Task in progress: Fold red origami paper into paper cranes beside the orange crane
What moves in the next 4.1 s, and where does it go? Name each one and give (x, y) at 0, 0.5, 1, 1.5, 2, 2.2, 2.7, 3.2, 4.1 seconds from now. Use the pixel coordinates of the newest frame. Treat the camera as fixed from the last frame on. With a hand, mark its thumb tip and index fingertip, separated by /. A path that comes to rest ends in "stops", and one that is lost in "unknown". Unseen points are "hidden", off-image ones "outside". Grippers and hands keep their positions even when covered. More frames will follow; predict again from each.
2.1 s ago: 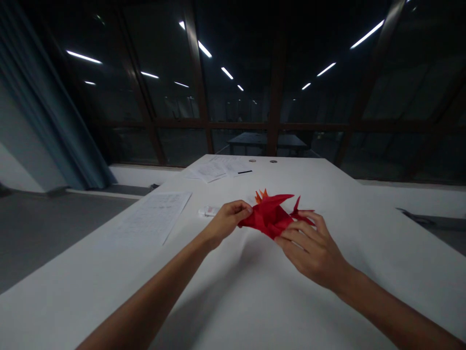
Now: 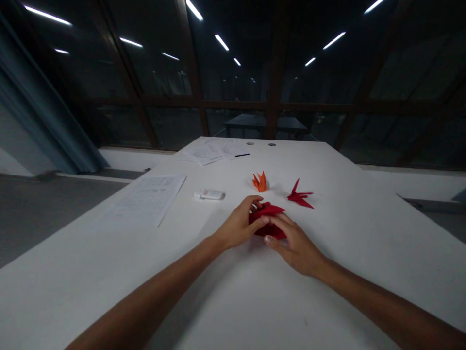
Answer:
red origami paper sheet: (267, 218) (258, 216) (270, 213) (275, 207) (275, 208) (274, 209) (270, 211) (269, 205) (268, 199)
left hand: (266, 219)/(264, 201) (245, 215)/(251, 196) (250, 210)/(252, 197) (253, 207)/(252, 194) (245, 198)/(244, 198) (242, 199)/(244, 198) (246, 211)/(249, 198) (249, 201)/(250, 209) (249, 202)/(250, 208)
right hand: (266, 238)/(259, 219) (275, 222)/(275, 205) (273, 222)/(272, 209) (281, 217)/(282, 206) (282, 217)/(282, 207) (283, 217)/(283, 206) (281, 220)/(280, 210) (281, 216)/(283, 205) (283, 212)/(287, 195)

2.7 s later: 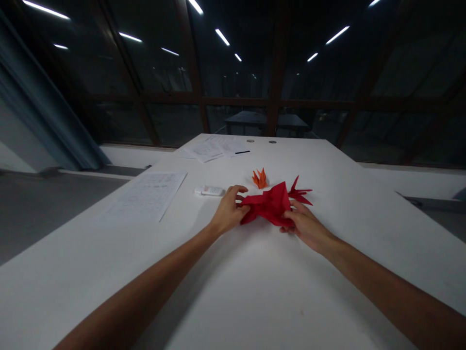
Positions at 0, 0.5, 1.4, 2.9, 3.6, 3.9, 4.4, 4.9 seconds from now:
red origami paper sheet: (269, 206) (268, 200) (267, 195) (260, 211) (260, 214) (261, 217) (258, 202) (257, 205)
left hand: (246, 206)/(249, 193) (248, 196)/(250, 204) (249, 198)/(249, 203) (255, 206)/(254, 210) (256, 208)/(256, 205) (259, 208)/(260, 205) (244, 191)/(245, 191) (243, 193)/(244, 192)
right hand: (280, 215)/(280, 206) (280, 211)/(283, 200) (282, 207)/(286, 191) (276, 217)/(272, 219) (276, 227)/(265, 229) (272, 237)/(257, 241) (275, 224)/(269, 225) (277, 226)/(270, 228)

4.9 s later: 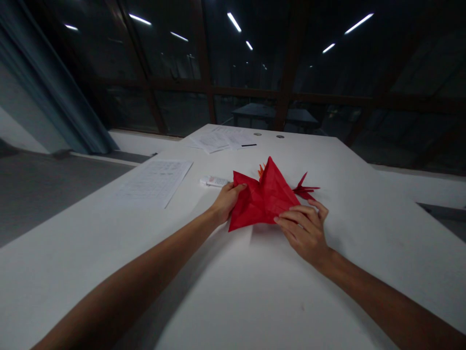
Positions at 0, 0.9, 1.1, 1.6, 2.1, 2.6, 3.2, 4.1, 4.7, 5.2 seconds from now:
red origami paper sheet: (263, 199) (257, 215) (256, 214) (254, 216) (260, 202) (258, 200) (254, 214) (251, 202) (251, 213) (253, 211)
left hand: (249, 186)/(251, 185) (262, 218)/(266, 202) (262, 217)/(264, 201) (254, 193)/(262, 195) (232, 205)/(232, 181) (241, 219)/(253, 201) (243, 221)/(250, 212) (247, 218)/(243, 227) (240, 213)/(242, 203) (243, 218)/(247, 202)
right hand: (282, 221)/(275, 223) (269, 244)/(266, 240) (277, 232)/(267, 225) (287, 225)/(271, 222) (285, 207)/(285, 196) (280, 217)/(268, 212) (286, 232)/(265, 213) (270, 228)/(264, 223) (266, 235)/(259, 232) (268, 232)/(261, 221)

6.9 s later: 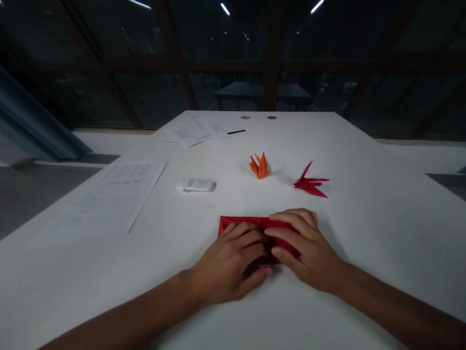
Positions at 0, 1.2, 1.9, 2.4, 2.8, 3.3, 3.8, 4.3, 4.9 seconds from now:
red origami paper sheet: (263, 238) (259, 234) (259, 232) (254, 234) (258, 222) (257, 229) (261, 229) (267, 220) (269, 225)
left hand: (270, 273)/(272, 260) (257, 251)/(252, 251) (263, 256)/(264, 247) (233, 214)/(232, 211) (235, 212)/(238, 207) (244, 226)/(247, 221) (249, 232)/(254, 223) (260, 240)/(264, 227) (260, 236)/(258, 228)
right hand: (276, 248)/(266, 234) (278, 235)/(269, 222) (273, 244)/(264, 233) (288, 227)/(282, 207) (290, 233)/(278, 209) (279, 253)/(260, 249) (281, 252)/(264, 250) (279, 242)/(273, 233) (277, 236)/(275, 209)

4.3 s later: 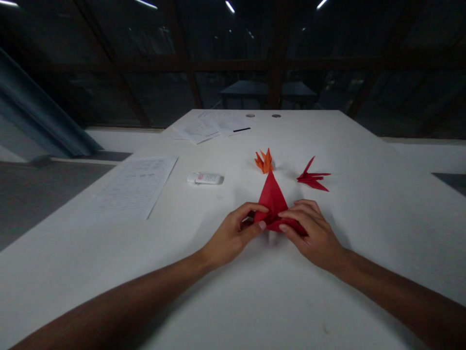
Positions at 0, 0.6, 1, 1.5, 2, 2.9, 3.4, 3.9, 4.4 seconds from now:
red origami paper sheet: (272, 207) (273, 212) (260, 198) (260, 195) (263, 201) (270, 224) (275, 225) (270, 231) (270, 232)
left hand: (266, 224)/(269, 214) (265, 220)/(264, 214) (252, 208)/(249, 201) (250, 205)/(246, 197) (252, 208)/(248, 201) (272, 230)/(268, 222) (268, 235)/(271, 224) (265, 226)/(258, 205) (253, 226)/(261, 207)
right hand: (282, 226)/(277, 218) (281, 221)/(279, 198) (278, 230)/(282, 203) (284, 214)/(284, 218) (288, 210)/(287, 201) (277, 229)/(269, 222) (275, 231)/(275, 213) (284, 231)/(279, 220) (290, 225)/(283, 214)

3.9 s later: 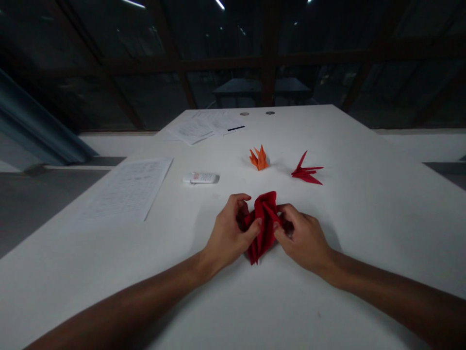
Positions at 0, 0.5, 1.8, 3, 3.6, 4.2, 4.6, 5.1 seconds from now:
red origami paper sheet: (264, 226) (263, 227) (266, 222) (257, 212) (264, 213) (263, 218) (265, 224) (261, 225)
left hand: (259, 220)/(251, 200) (247, 221)/(254, 203) (252, 211)/(254, 205) (245, 208)/(246, 201) (265, 235)/(265, 219) (267, 239)/(267, 232) (262, 234)/(268, 212) (247, 215)/(247, 202)
right hand: (277, 224)/(272, 215) (283, 218)/(276, 208) (277, 208)/(276, 216) (285, 214)/(270, 202) (283, 219)/(270, 212) (276, 223)/(269, 226) (274, 223)/(270, 212) (269, 231)/(269, 229)

